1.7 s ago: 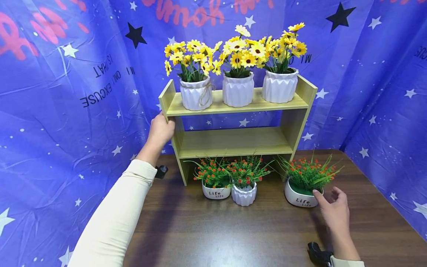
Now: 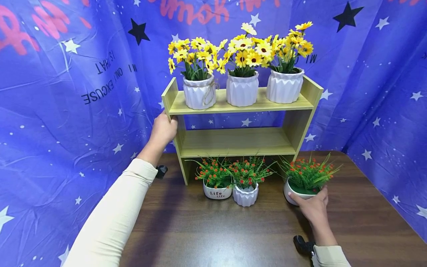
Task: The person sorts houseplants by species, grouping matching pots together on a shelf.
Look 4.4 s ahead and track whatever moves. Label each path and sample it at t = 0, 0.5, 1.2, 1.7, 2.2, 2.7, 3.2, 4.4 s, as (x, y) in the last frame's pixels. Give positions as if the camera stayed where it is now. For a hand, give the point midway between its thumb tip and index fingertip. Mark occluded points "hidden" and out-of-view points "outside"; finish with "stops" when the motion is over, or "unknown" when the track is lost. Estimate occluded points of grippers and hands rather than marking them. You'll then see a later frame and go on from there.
orange flowers in oval white Life pot: (304, 188) (303, 187) (304, 182) (299, 163) (281, 145) (276, 139) (274, 133) (271, 131)
right hand: (311, 191) (310, 192) (313, 184) (305, 166) (289, 146) (282, 139) (279, 136) (287, 140)

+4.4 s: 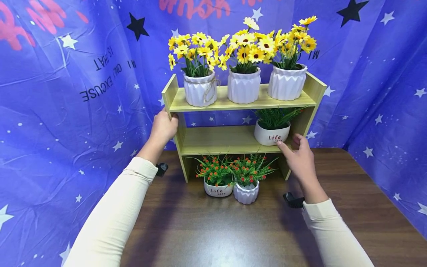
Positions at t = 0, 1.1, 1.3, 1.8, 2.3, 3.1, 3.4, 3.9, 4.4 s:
orange flowers in ribbed white pot: (247, 185) (247, 185) (247, 185) (247, 186) (246, 185) (247, 185) (249, 187) (254, 183) (261, 172)
right hand: (289, 138) (263, 186) (257, 188) (252, 188) (250, 186) (251, 185) (253, 188) (257, 184) (264, 173)

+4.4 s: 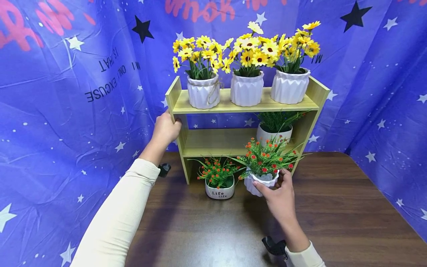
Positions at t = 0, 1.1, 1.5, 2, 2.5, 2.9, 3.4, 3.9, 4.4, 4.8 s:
orange flowers in ribbed white pot: (263, 174) (247, 146) (244, 143) (241, 137) (240, 135) stops
right hand: (266, 176) (251, 147) (248, 142) (244, 136) (243, 133) (243, 130) (245, 130) (250, 153) (242, 177) (236, 184)

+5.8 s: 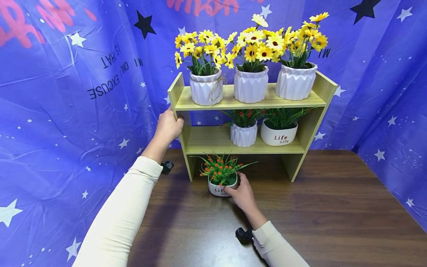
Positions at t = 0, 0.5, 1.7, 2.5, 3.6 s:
orange flowers in oval white Life pot: (222, 181) (222, 181) (223, 172) (212, 145) (207, 132)
right hand: (231, 181) (229, 181) (233, 173) (221, 144) (216, 128)

